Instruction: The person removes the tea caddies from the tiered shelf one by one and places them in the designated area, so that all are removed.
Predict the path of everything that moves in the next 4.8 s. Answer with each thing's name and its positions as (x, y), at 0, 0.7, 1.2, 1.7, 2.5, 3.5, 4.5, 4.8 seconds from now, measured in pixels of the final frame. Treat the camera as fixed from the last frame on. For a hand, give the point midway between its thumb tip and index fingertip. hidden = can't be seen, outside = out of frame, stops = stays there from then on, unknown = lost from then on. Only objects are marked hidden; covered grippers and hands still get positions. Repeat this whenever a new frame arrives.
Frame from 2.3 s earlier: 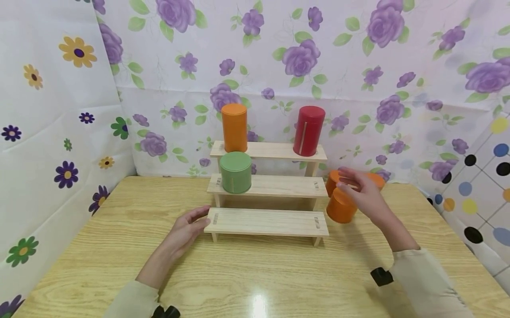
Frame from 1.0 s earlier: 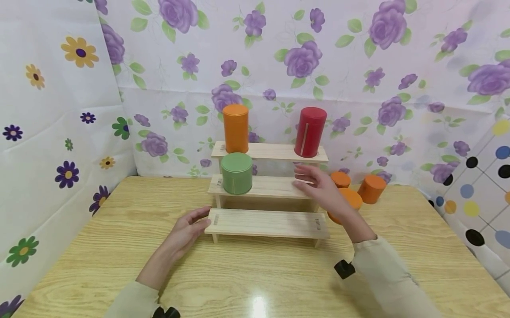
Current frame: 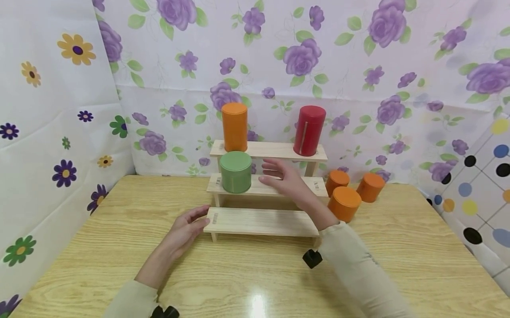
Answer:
green tea caddy: (236, 172) (236, 172) (236, 172) (236, 172) (236, 172) (246, 174) (291, 171) (304, 173)
right hand: (259, 168) (248, 164) (242, 163) (236, 161) (235, 162) (244, 165) (289, 162) (302, 163)

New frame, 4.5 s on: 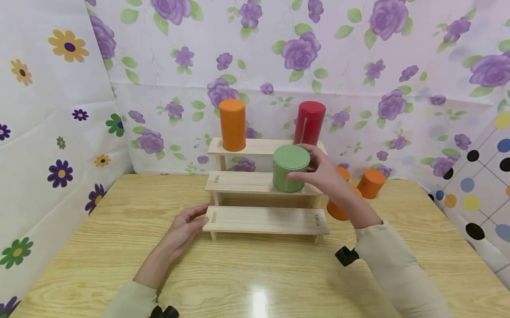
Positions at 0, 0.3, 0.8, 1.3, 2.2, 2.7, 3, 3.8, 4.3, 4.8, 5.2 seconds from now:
green tea caddy: (290, 169) (303, 170) (323, 170) (339, 172) (359, 174) (373, 175) (379, 176) (389, 189) (387, 200) (383, 205) (384, 208)
right hand: (288, 160) (302, 161) (320, 161) (338, 160) (357, 164) (374, 165) (379, 167) (389, 180) (384, 191) (383, 198) (382, 200)

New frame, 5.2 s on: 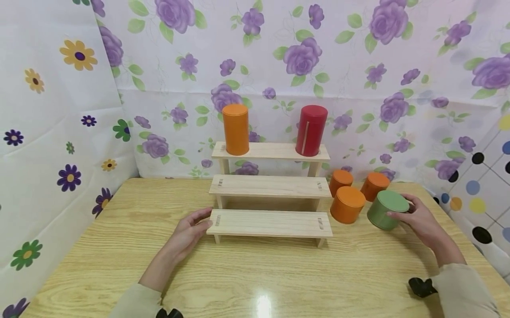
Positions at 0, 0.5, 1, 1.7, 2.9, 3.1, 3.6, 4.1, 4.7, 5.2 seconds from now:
right hand: (386, 203) (386, 203) (390, 200) (402, 182) (370, 147) (362, 141) (340, 125) (321, 118) (309, 114) (307, 117)

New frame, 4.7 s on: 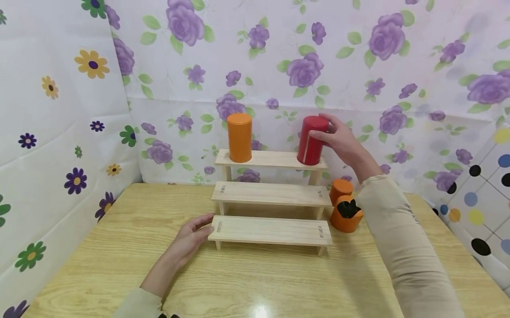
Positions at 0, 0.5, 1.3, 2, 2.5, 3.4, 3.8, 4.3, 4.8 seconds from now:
tall red tea caddy: (312, 140) (312, 140) (322, 143) (340, 146) (347, 161) (353, 190) (354, 202) (358, 215) (356, 228)
right hand: (311, 124) (309, 126) (318, 128) (337, 132) (345, 147) (351, 176) (353, 188) (356, 201) (353, 214)

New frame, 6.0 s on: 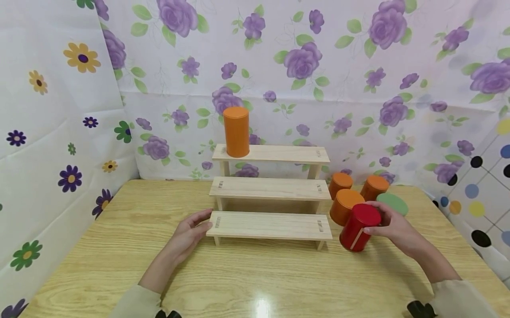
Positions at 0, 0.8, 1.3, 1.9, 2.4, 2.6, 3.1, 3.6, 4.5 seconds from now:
right hand: (357, 214) (358, 217) (358, 217) (362, 215) (376, 198) (374, 194) (355, 181) (330, 169) (292, 144)

